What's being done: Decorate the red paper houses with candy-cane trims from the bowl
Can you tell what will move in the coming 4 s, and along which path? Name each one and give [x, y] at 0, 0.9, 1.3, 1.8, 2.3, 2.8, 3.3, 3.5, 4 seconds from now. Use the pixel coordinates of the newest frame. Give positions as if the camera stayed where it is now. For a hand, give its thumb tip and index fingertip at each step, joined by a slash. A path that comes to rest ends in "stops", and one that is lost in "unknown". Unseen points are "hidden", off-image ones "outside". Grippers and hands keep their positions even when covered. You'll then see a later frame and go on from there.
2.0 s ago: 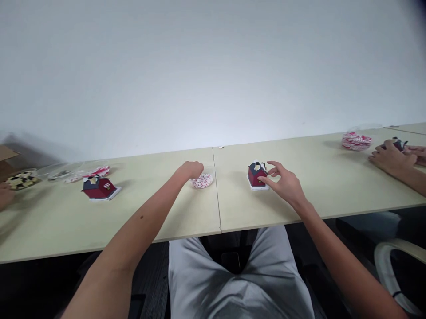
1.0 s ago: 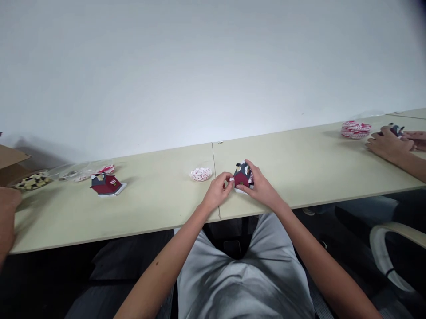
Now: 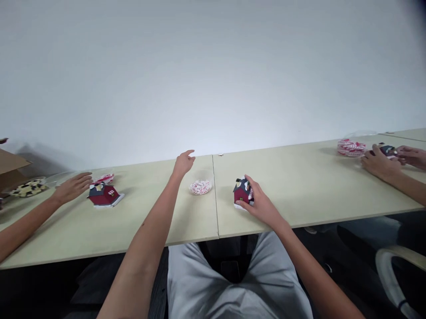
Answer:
small red-and-white striped trim: hidden [209, 173] [236, 201] [233, 201] [236, 203] [236, 205] [232, 199] stops
left hand: [195, 157]/[195, 153] [211, 178]/[211, 177] [237, 200]/[239, 200] [233, 198]/[233, 199] [238, 203]/[236, 200] [239, 204]/[237, 201] [233, 200]/[234, 199] stops

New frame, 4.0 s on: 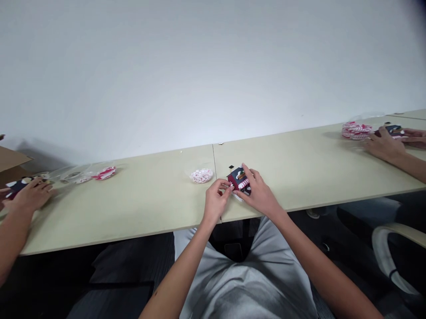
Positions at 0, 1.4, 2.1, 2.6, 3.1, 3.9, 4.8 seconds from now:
left hand: [232, 187]/[231, 186] [228, 184]/[224, 175] [229, 184]/[225, 175] [230, 185]/[224, 175] [233, 186]/[226, 176] [236, 189]/[230, 179] [238, 192]/[233, 172]
right hand: [236, 191]/[243, 164] [253, 175]/[255, 164] [254, 174]/[253, 172] [248, 178]/[246, 178] [248, 177]/[247, 173] [241, 186]/[243, 172] [242, 187]/[240, 169]

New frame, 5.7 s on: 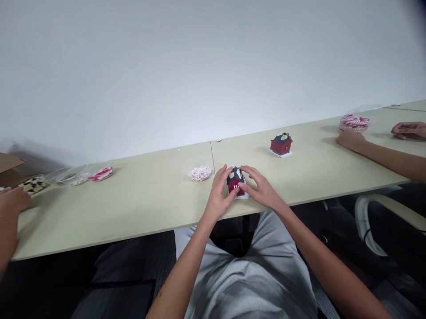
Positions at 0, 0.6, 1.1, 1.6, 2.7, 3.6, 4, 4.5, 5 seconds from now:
red paper house with dark roof: [236, 182] [235, 182] [236, 185] [234, 184] [234, 185] [125, 190] [106, 187] stops
red paper house with dark roof: [281, 144] [281, 144] [281, 144] [281, 144] [281, 144] [280, 146] [260, 153] [240, 167] [242, 169]
small red-and-white striped trim: [236, 187] [237, 188] [240, 190] [239, 190] [239, 191] [140, 191] [100, 191] stops
left hand: [238, 188]/[233, 168] [239, 189]/[221, 165] [242, 192]/[227, 169] [241, 192]/[228, 169] [241, 193]/[228, 170] [123, 186]/[106, 177] [164, 165]/[166, 162] [197, 175]/[198, 174] [217, 168]/[216, 171]
right hand: [240, 184]/[237, 168] [240, 185]/[237, 169] [242, 186]/[235, 171] [241, 186]/[236, 171] [247, 174]/[250, 179] [277, 149]/[289, 130] [257, 156]/[263, 142] [238, 168]/[242, 155] [238, 173]/[245, 153]

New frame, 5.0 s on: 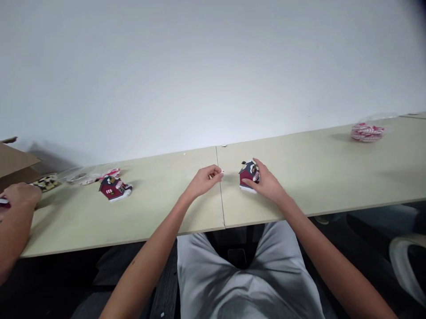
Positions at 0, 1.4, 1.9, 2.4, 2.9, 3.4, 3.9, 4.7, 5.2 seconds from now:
red paper house with dark roof: [249, 176] [248, 184] stops
small red-and-white striped trim: [221, 172] [240, 188] stops
left hand: [222, 175]/[221, 177] [239, 191]/[240, 190] [238, 190]/[240, 189] [239, 189]/[238, 190] [239, 189]/[240, 191] [238, 189]/[238, 193] [238, 189]/[238, 192] [238, 189]/[237, 191] [239, 188]/[233, 185]
right hand: [244, 181]/[252, 160] [243, 192]/[249, 169] [243, 191]/[250, 169] [242, 191]/[248, 170] [243, 191]/[248, 170] [242, 191]/[248, 171] [243, 191]/[248, 172] [243, 190]/[248, 172] [246, 189]/[248, 169]

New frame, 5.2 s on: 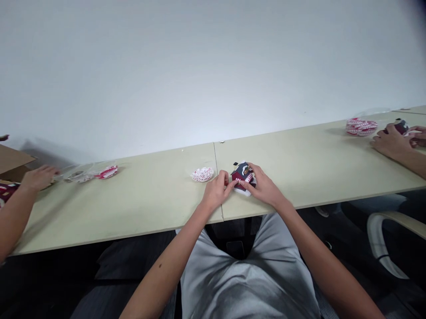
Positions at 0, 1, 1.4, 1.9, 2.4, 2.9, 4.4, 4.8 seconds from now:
red paper house with dark roof: [243, 177] [240, 181] [241, 181] [242, 180] [242, 181] [241, 180] [237, 185] [238, 184]
small red-and-white striped trim: [238, 181] [241, 187] stops
left hand: [236, 182]/[230, 179] [240, 189]/[236, 167] [241, 189]/[237, 167] [241, 189]/[237, 167] [241, 189]/[237, 167] [240, 190]/[237, 168] [240, 191]/[239, 171] [240, 191]/[236, 173]
right hand: [242, 182]/[245, 163] [248, 178]/[242, 168] [249, 177]/[243, 168] [249, 176]/[243, 167] [248, 177]/[243, 169] [248, 177]/[243, 168] [244, 178]/[235, 172] [244, 180]/[237, 175]

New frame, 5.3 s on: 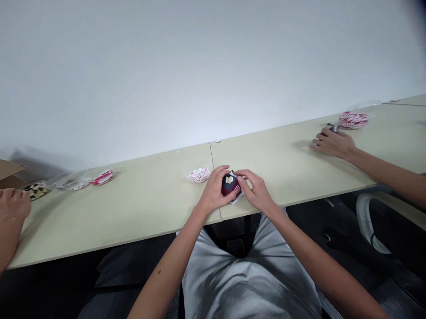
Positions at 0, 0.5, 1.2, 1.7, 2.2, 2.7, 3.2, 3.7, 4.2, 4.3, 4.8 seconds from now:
red paper house with dark roof: [231, 185] [228, 186] [193, 201] [123, 189] [97, 187] [97, 187] hidden hidden hidden hidden hidden
red paper house with dark roof: [332, 130] [332, 130] [332, 130] [272, 154] [253, 166] [249, 169] [242, 172] [237, 178] stops
small red-and-white striped trim: [237, 188] [236, 190] [202, 203] [126, 189] [117, 187] hidden hidden hidden hidden hidden hidden
small red-and-white striped trim: hidden hidden hidden hidden hidden hidden [221, 174] [229, 184] stops
left hand: [237, 190]/[232, 174] [236, 191]/[233, 171] [203, 201]/[200, 183] [129, 184]/[121, 173] [194, 172]/[196, 170] [194, 166]/[196, 165] [221, 173]/[222, 174] [232, 182]/[229, 183] [232, 183]/[228, 184] stops
right hand: [240, 179]/[233, 176] [238, 181]/[234, 175] [283, 157]/[291, 146] [270, 155]/[280, 140] [254, 170]/[258, 154] [247, 176]/[249, 160] [242, 178]/[245, 162] [236, 185]/[238, 168] stops

